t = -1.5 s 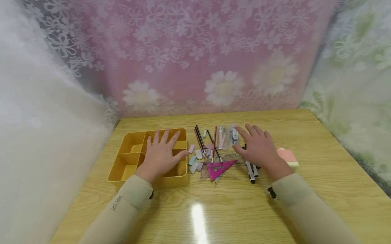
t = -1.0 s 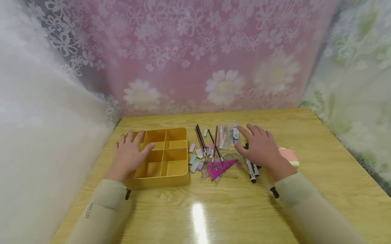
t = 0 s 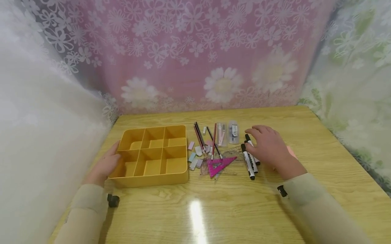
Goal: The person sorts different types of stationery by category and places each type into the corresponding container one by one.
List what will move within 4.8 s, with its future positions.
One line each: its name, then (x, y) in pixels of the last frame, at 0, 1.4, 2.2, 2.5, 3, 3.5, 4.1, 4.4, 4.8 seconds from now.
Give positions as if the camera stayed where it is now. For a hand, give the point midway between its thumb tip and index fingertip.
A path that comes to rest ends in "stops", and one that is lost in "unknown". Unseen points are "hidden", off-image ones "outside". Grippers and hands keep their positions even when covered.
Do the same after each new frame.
pink and yellow popsicle-shaped eraser: (291, 152) (269, 142) (202, 130) (184, 132) (147, 143) (126, 150) (123, 154) (123, 162) (125, 166)
left hand: (125, 145) (125, 144) (125, 145) (125, 146) (126, 145) (131, 143) (132, 151) (131, 146) (129, 147)
right hand: (250, 137) (266, 143) (202, 127) (183, 129) (145, 141) (122, 150) (121, 159) (121, 165) (125, 169)

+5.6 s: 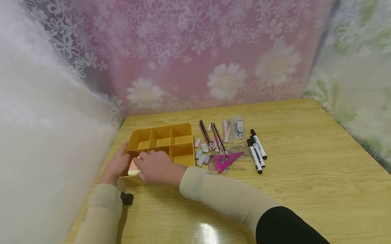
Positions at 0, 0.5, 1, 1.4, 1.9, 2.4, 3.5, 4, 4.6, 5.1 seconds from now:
clear case with gray compass: (239, 127) (239, 127) (239, 130) (238, 131) (238, 132) (238, 124) (229, 116) (203, 118) (178, 116) (153, 120)
right hand: (141, 167) (169, 130) (218, 111) (234, 116) (240, 119) (242, 119) (229, 106) (204, 104) (179, 104) (159, 109)

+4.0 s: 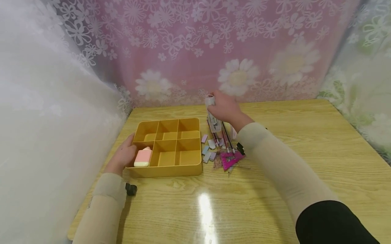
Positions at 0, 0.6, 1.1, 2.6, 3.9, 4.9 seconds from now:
clear case with gray compass: (213, 115) (187, 111) (161, 114) (151, 130) stops
right hand: (214, 100) (188, 99) (167, 102) (159, 122) (220, 114) (233, 120)

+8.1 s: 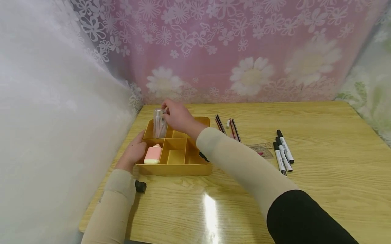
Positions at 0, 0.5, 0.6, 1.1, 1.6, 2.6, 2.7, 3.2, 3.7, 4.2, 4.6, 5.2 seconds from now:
white marker with black cap and end: (285, 146) (285, 146) (285, 146) (285, 146) (285, 146) (285, 146) (285, 146) (285, 146) (285, 146) (289, 145) (280, 134) (242, 113)
right hand: (166, 113) (163, 114) (163, 117) (167, 119) (177, 117) (242, 119) (248, 120) (278, 126) (282, 132) (282, 129) (274, 118) (241, 96)

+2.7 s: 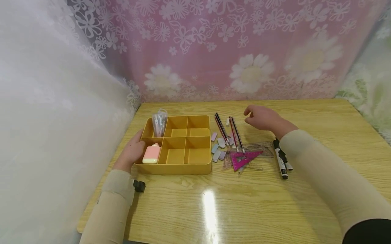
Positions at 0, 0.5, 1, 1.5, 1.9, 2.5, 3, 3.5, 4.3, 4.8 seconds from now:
white marker with black cap and end: (286, 145) (286, 145) (286, 145) (290, 144) (281, 133) (242, 112) (200, 108) (176, 119) (171, 125) (171, 125)
right hand: (248, 118) (278, 124) (282, 130) (283, 127) (274, 117) (242, 94) (204, 90) (179, 105) (175, 113) (191, 113)

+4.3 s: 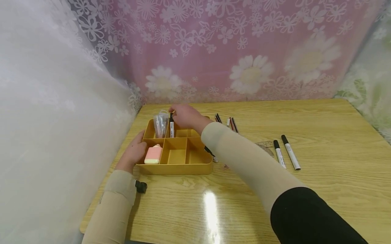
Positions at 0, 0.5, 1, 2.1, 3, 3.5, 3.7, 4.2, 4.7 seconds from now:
white marker with black cap: (291, 152) (291, 152) (291, 152) (291, 152) (292, 153) (288, 147) (284, 143) (266, 135) (248, 131)
right hand: (176, 114) (191, 114) (227, 122) (283, 133) (285, 137) (280, 131) (276, 128) (262, 118) (248, 112)

